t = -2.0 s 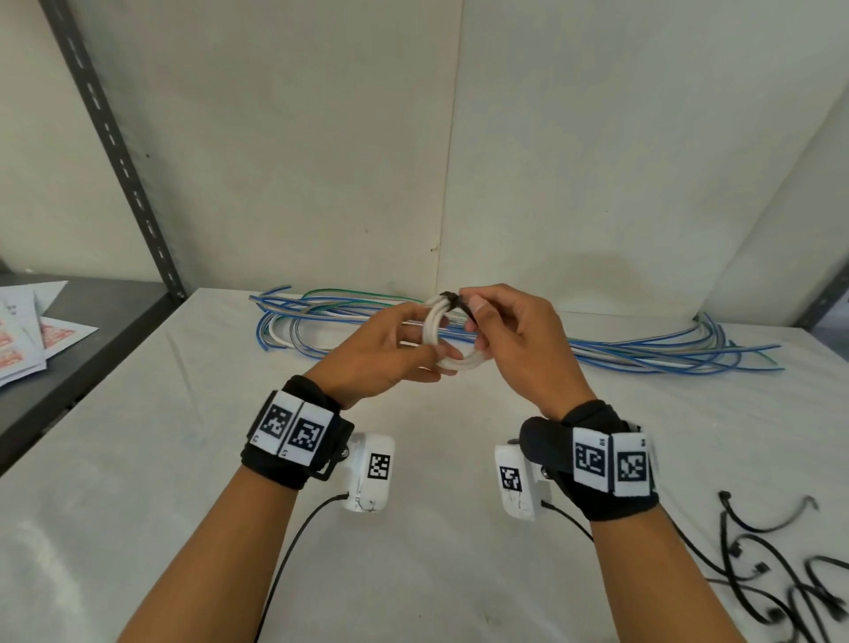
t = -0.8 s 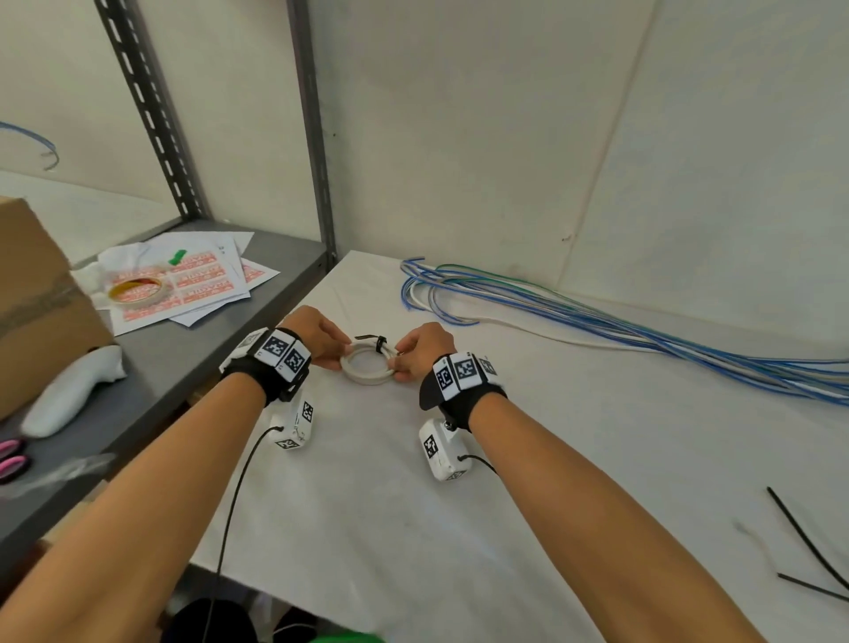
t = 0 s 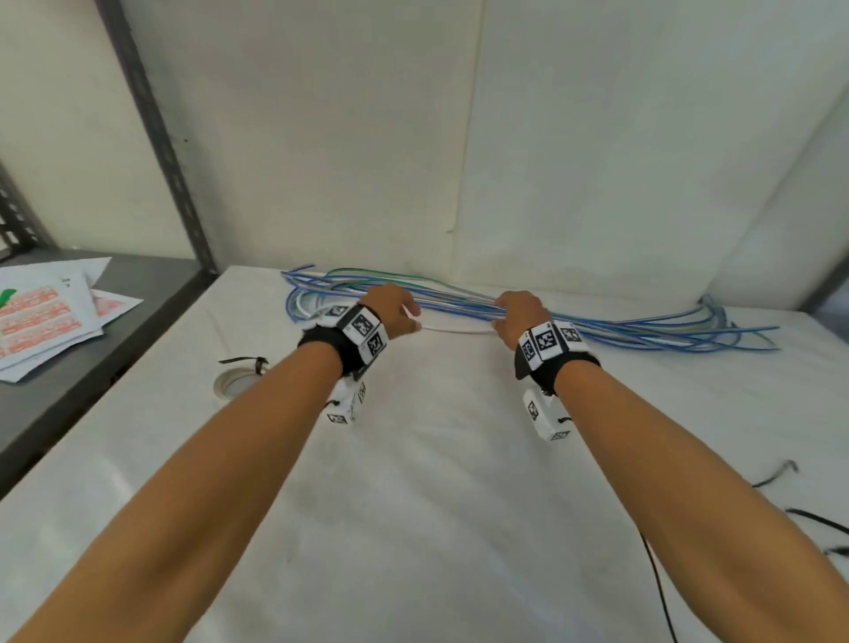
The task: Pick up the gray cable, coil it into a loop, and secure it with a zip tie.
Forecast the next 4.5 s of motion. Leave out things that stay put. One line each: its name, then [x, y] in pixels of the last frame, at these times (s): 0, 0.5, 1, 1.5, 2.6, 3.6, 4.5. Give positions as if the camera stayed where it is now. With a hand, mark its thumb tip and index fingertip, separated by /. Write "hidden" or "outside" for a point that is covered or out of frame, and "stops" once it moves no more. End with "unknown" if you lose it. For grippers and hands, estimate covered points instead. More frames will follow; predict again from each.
gray cable with blue stripe: hidden hidden [512, 183] [530, 156] [515, 122] [444, 235] [456, 280]
left hand: [415, 325]/[411, 317] [442, 327]/[437, 311] [457, 228]/[456, 227] [465, 140]/[459, 131] [418, 135]/[416, 166] [359, 236]/[371, 242] [413, 251]/[433, 243]
right hand: [492, 321]/[499, 304] [530, 305]/[525, 303] [552, 204]/[546, 200] [551, 251]/[553, 249] [552, 203]/[553, 201] [465, 304]/[478, 303] [501, 263]/[490, 242]

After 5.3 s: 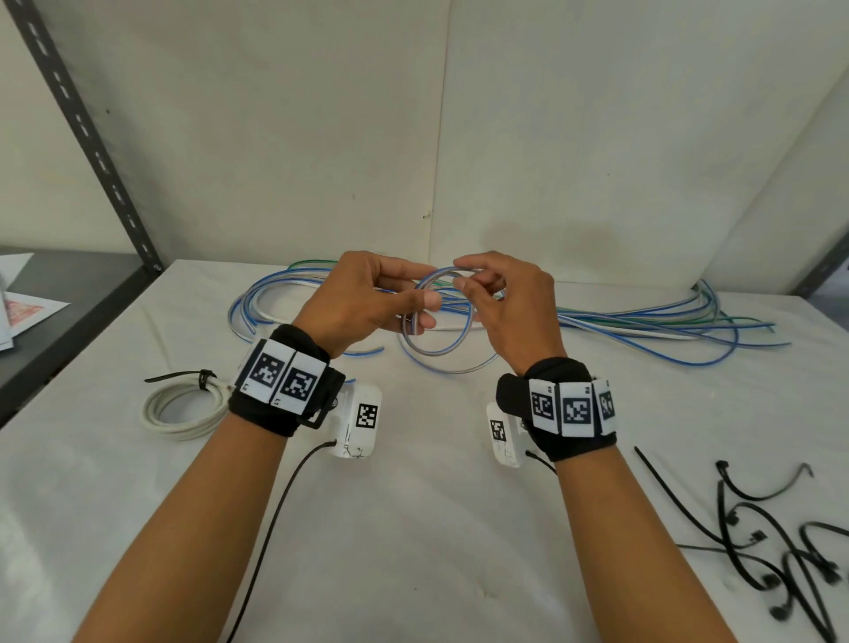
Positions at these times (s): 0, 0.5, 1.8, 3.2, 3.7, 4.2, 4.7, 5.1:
gray cable with blue stripe: [439, 313] [432, 323] [418, 295] [403, 281] [423, 286] [425, 271] [432, 306] [428, 326]
left hand: [434, 297]/[437, 281] [414, 312]/[421, 309] [401, 273]/[408, 274] [357, 225]/[369, 271] [405, 279]/[413, 279] [403, 264]/[412, 260] [416, 297]/[419, 289] [426, 302]/[427, 295]
right hand: [460, 276]/[456, 260] [463, 277]/[464, 277] [457, 268]/[449, 264] [418, 285]/[422, 247] [451, 279]/[445, 246] [456, 263]/[460, 260] [450, 286]/[453, 286] [441, 300]/[442, 300]

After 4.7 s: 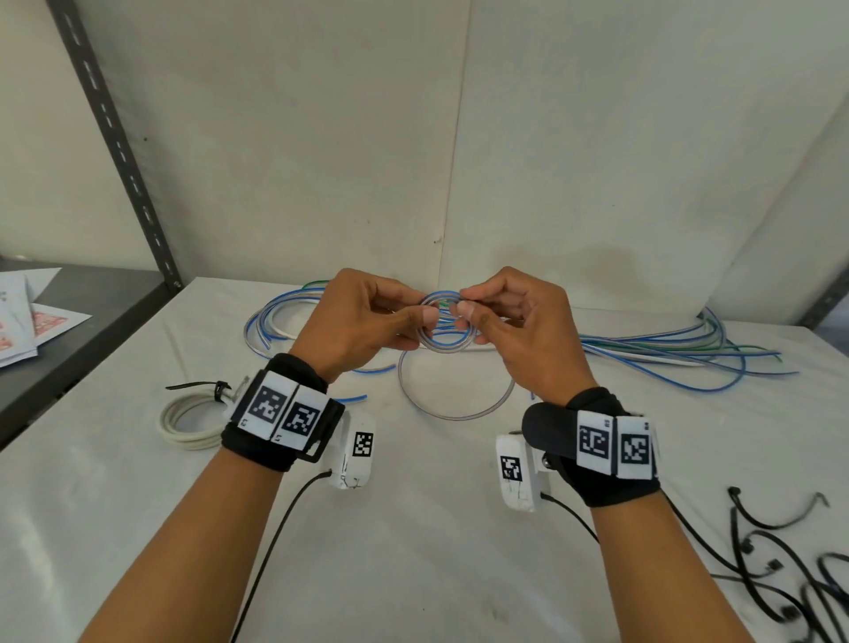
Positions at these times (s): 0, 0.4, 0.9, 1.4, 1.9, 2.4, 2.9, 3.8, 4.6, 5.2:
gray cable with blue stripe: [446, 322] [442, 341] [428, 297] [431, 278] [436, 344] [417, 300] [427, 324] [408, 281] [413, 299] [407, 278]
left hand: [431, 313]/[433, 306] [441, 318]/[441, 312] [412, 275]/[416, 275] [404, 262]/[412, 262] [430, 277]/[425, 333] [391, 251]/[384, 291] [410, 276]/[420, 315] [377, 249]/[376, 275] [388, 253]/[388, 285] [370, 242]/[375, 271]
right hand: [463, 304]/[467, 303] [455, 317]/[456, 316] [456, 290]/[457, 274] [471, 278]/[466, 261] [450, 316]/[434, 303] [455, 289]/[453, 291] [452, 302]/[448, 294] [431, 292]/[439, 271] [449, 287]/[449, 277] [453, 283]/[444, 281]

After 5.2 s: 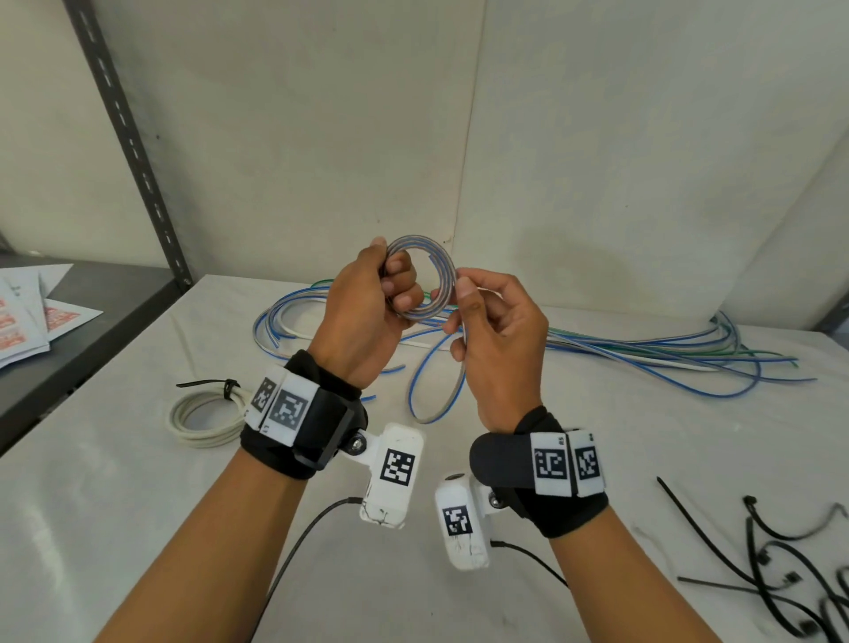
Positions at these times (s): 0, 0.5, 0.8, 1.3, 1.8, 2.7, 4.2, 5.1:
gray cable with blue stripe: [419, 278] [426, 275] [433, 294] [437, 333] [438, 296] [459, 323] [446, 263] [429, 336]
left hand: [382, 242]/[388, 271] [383, 242]/[396, 274] [396, 238]/[429, 289] [440, 313]/[438, 312] [427, 274]/[429, 275] [454, 316]/[455, 316] [428, 253]/[435, 261] [433, 256]/[433, 331]
right hand: [466, 284]/[457, 282] [448, 289]/[463, 279] [457, 293]/[471, 285] [458, 312]/[460, 305] [471, 282]/[469, 270] [480, 300]/[477, 288] [498, 271]/[491, 271] [453, 319]/[456, 308]

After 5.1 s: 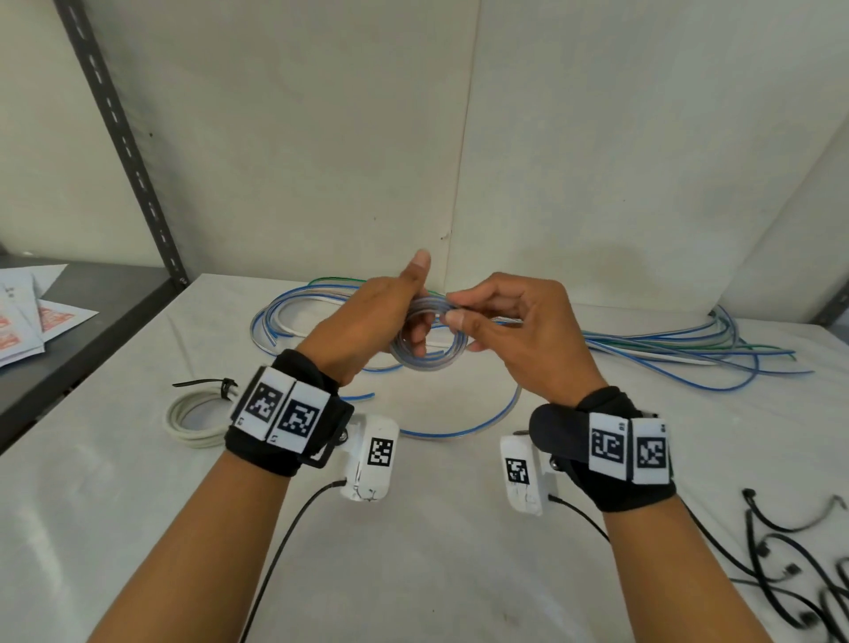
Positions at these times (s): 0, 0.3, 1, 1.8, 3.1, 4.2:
gray cable with blue stripe: [427, 333] [428, 347] [407, 279] [422, 306] [428, 292] [422, 282]
left hand: [430, 251]/[432, 327] [439, 281]/[418, 334] [372, 233]/[368, 269] [397, 248]/[417, 307] [384, 232]/[418, 285] [381, 238]/[397, 277]
right hand: [452, 316]/[454, 304] [449, 322]/[444, 314] [454, 281]/[446, 266] [449, 297]/[460, 287] [454, 288]/[454, 242] [447, 290]/[464, 286]

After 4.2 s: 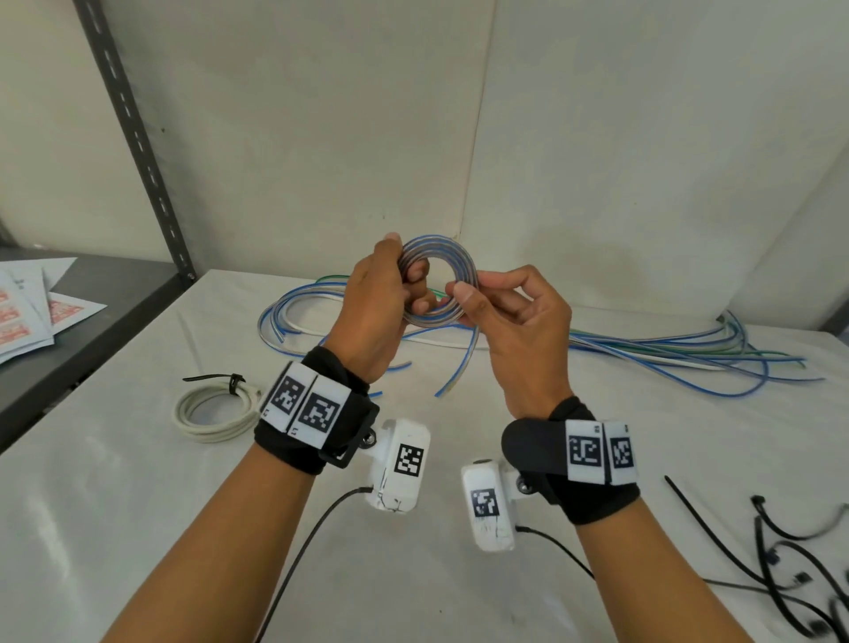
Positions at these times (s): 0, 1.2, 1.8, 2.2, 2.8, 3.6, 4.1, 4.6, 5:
gray cable with blue stripe: [435, 281] [415, 288] [427, 276] [424, 273] [429, 268] [441, 327] [441, 311] [454, 323] [452, 317]
left hand: [394, 236]/[411, 275] [381, 235]/[380, 267] [380, 233]/[397, 268] [375, 233]/[392, 266] [381, 233]/[419, 261] [439, 265]/[427, 307] [427, 253]/[436, 304] [451, 275]/[455, 310] [448, 270]/[456, 304]
right hand: [460, 289]/[478, 285] [463, 291]/[464, 293] [470, 285]/[469, 280] [464, 294]/[468, 287] [458, 295]/[472, 284] [474, 294]/[470, 284] [460, 309]/[468, 276] [470, 319]/[481, 289] [467, 313]/[481, 286]

